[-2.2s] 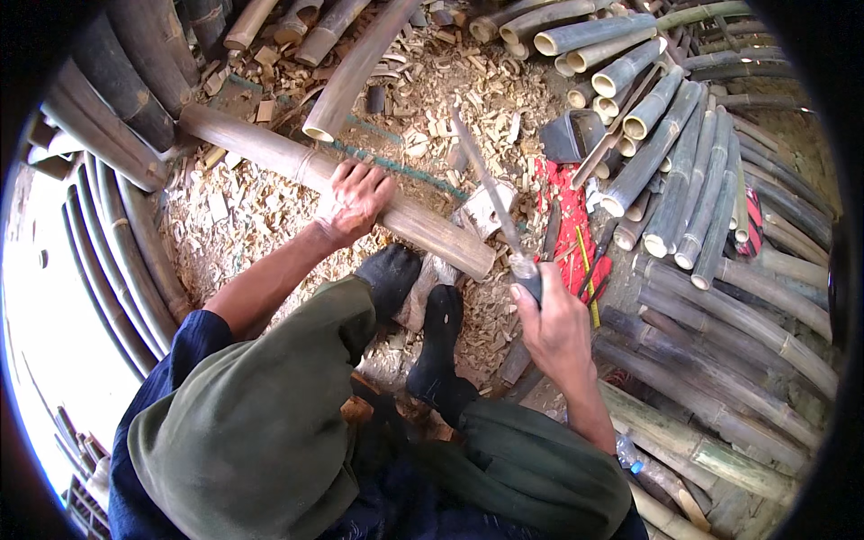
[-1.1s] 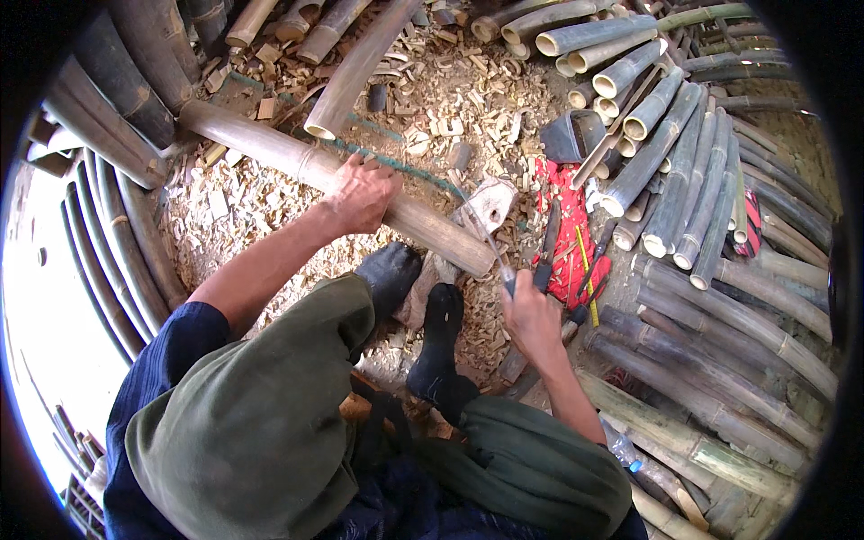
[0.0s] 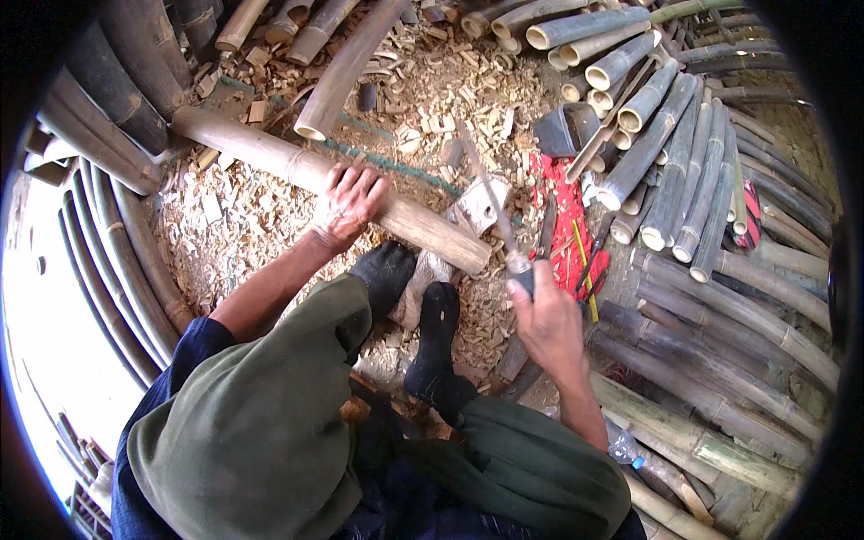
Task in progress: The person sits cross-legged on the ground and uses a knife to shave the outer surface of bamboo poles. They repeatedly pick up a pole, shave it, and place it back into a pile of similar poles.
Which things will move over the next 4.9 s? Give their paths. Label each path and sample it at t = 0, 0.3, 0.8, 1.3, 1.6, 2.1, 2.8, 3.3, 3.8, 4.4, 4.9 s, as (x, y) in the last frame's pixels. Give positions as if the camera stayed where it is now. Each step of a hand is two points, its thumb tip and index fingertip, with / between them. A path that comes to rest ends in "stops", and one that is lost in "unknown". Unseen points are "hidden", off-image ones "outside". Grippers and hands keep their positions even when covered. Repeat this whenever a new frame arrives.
long knife with black handle: (499, 219) (496, 249) (553, 239) (492, 256) (489, 246) (492, 249) (489, 251) (486, 246) stops
light brown bamboo pole: (331, 181) (340, 177) (335, 182) (339, 166) outside (381, 74) (403, 42) stops
blue-grey bamboo pole: (707, 180) (707, 180) (707, 180) (707, 180) (707, 180) (707, 180) (707, 180) (707, 180) (707, 180) (714, 191) (714, 161)
left hand: (374, 200)/(383, 179) (377, 206)/(392, 179) (360, 237)/(345, 218) (390, 217)/(373, 194) (425, 153)/(381, 127) (348, 185)/(318, 160) (325, 177)/(326, 183) (304, 121)/(302, 127) (324, 205)/(329, 213) (376, 263)/(372, 257) (371, 260)/(368, 259)
right hand: (514, 283)/(533, 277) (507, 300)/(525, 296) (521, 300)/(535, 285) (479, 298)/(502, 280) (477, 285)/(500, 271) (480, 298)/(499, 287) (477, 300)/(497, 287) (475, 296)/(503, 282) (646, 273)/(646, 277) (729, 249)/(710, 241) (714, 218)/(704, 211)

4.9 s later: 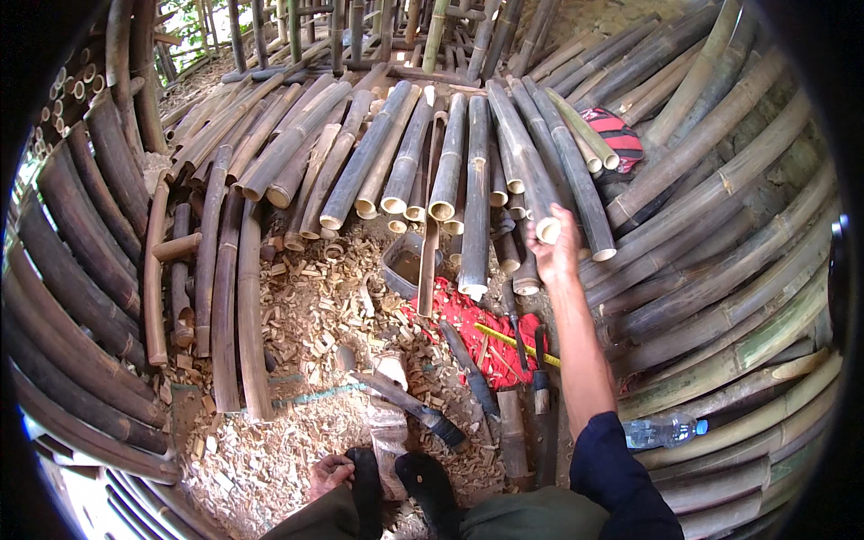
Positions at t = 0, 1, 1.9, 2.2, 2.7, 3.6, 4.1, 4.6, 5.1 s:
blue-grey bamboo pole: (522, 155) (471, 156) (449, 160) stops
tan bamboo pole: (508, 155) (508, 155) (508, 155) (508, 155) (508, 155) (500, 142) (486, 157) stops
dark blue-grey bamboo pole: (571, 166) (571, 166) (571, 166) (571, 166) (571, 166) (571, 166) (560, 169) (512, 152) (507, 166)
grey-brown bamboo pole: (543, 142) (543, 142) (543, 142) (543, 142) (543, 142) (543, 142) (543, 142) (543, 142) (550, 168)
left hand: (351, 465)/(351, 465) (351, 465)/(352, 467) (336, 479)/(338, 478) (334, 481)/(336, 481) (333, 479)/(334, 478) (334, 475)/(336, 476) stops
right hand: (556, 204)/(549, 206) (457, 194)/(468, 196) (488, 190)/(511, 191) (507, 158)/(498, 174) (488, 236)/(501, 227) (536, 181)/(535, 186) (574, 250)/(601, 240) (505, 210)/(525, 213) (562, 237)/(573, 239)

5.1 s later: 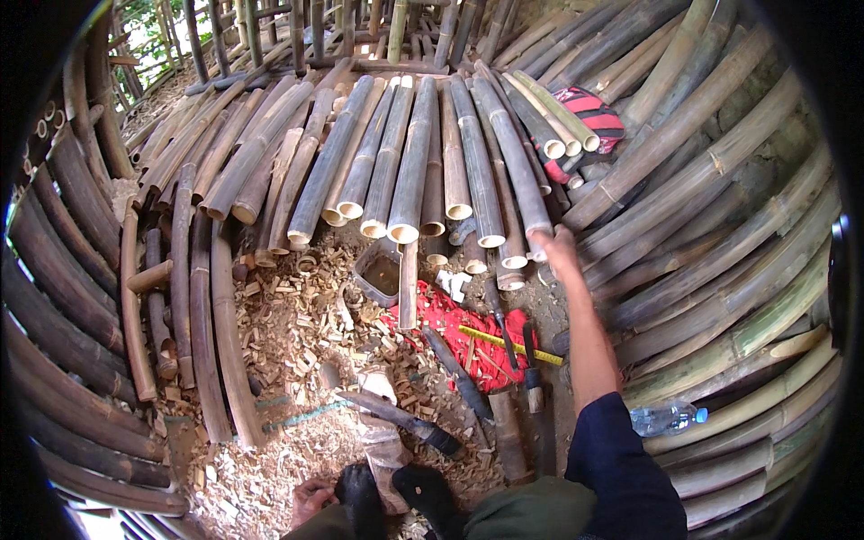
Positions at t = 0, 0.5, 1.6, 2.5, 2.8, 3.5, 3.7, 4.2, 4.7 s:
grey-brown bamboo pole: (513, 159) (514, 144) (490, 155) (490, 157) (501, 172) (312, 465) (305, 427) (476, 163) (483, 137)
left hand: (328, 491)/(331, 491) (323, 493)/(327, 493) (328, 493)/(330, 491) (329, 492)/(332, 491) (334, 491)/(336, 491) (277, 438)/(290, 437) (285, 427)/(287, 408) (381, 488)/(383, 465) (366, 479)/(366, 465)
right hand: (532, 227)/(544, 228) (556, 187)/(547, 194) (530, 188)/(502, 214) (519, 201)/(510, 208) (544, 276)/(535, 268) (461, 509)/(435, 471) (438, 512)/(424, 471) (488, 260)/(497, 240) (379, 219)/(418, 201)

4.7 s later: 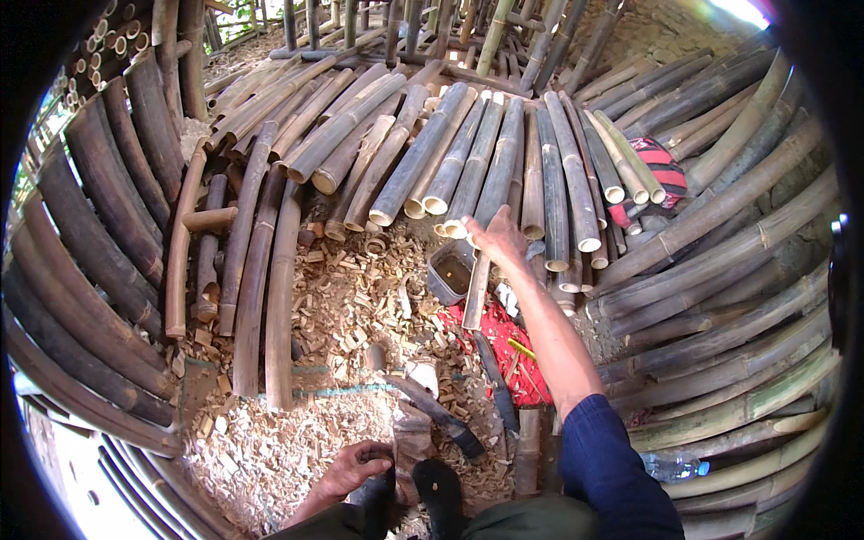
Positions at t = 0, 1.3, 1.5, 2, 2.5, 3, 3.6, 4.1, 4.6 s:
long knife with black handle: (436, 412) (436, 412) (437, 409) (453, 410) (442, 407) (426, 411) (403, 415) (429, 416) (432, 409)
blue-grey bamboo pole: (499, 169) (329, 450) (314, 433) (305, 429) stops
left hand: (390, 464)/(391, 451) (314, 442)/(327, 435) (300, 420)/(308, 420) (362, 463)/(346, 430) (323, 437)/(326, 417) (327, 433)/(327, 415) (321, 432)/(325, 410) (321, 423)/(326, 407) (320, 418)/(325, 410)
right hand: (467, 221)/(504, 214) (458, 442)/(462, 424) (466, 437)/(482, 418) (471, 443)/(476, 425) (473, 449)/(478, 427) (471, 446)/(479, 430) (453, 455)/(461, 433) (461, 450)/(476, 431) (474, 434)/(488, 421)

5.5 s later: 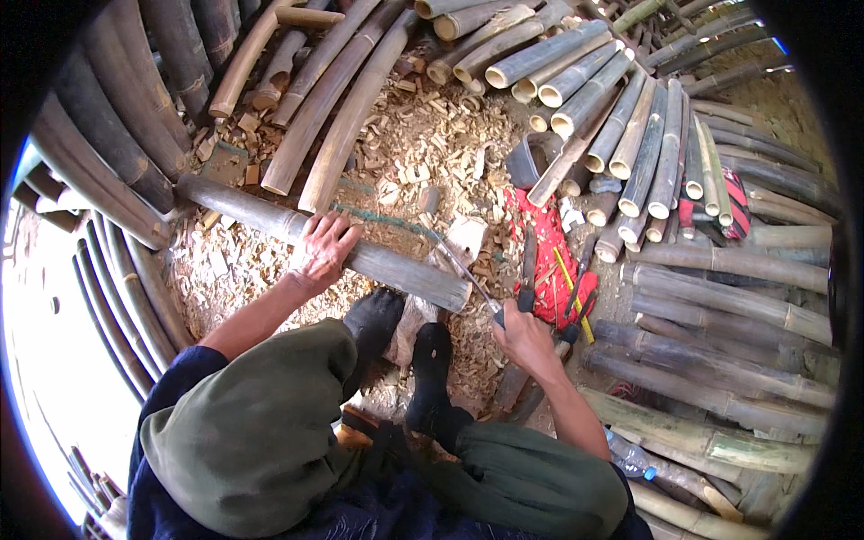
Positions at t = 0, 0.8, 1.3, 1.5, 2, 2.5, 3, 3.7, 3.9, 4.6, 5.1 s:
long knife with black handle: (467, 274) (465, 282) (462, 275) (462, 238) (493, 263) (467, 283) (467, 274) (480, 245) (470, 274) (512, 273) (486, 293)

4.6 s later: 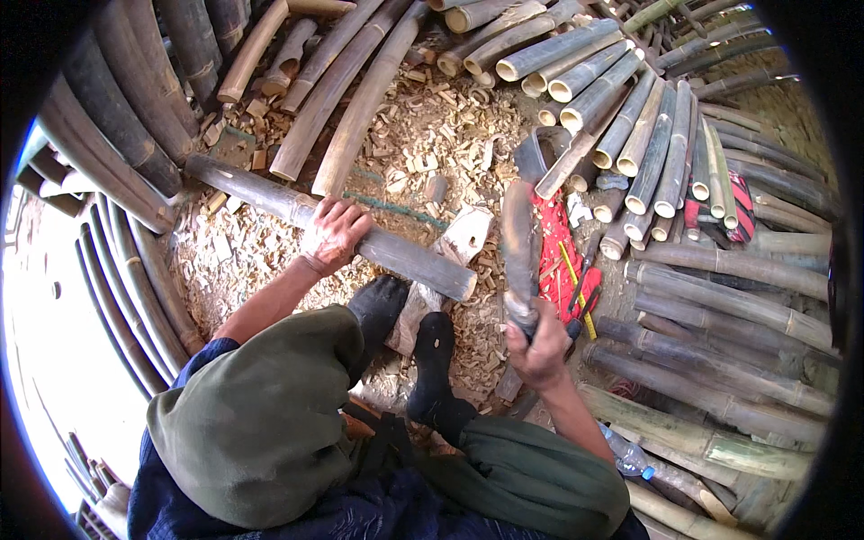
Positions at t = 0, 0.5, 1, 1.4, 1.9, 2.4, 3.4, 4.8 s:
long knife with black handle: (520, 263) (492, 284) (470, 266) (476, 266) (471, 266) (459, 258) (461, 221) (493, 229)
right hand: (504, 318)/(524, 307) (497, 313)/(511, 309) (492, 318)/(510, 315) (494, 313)/(514, 308) stops

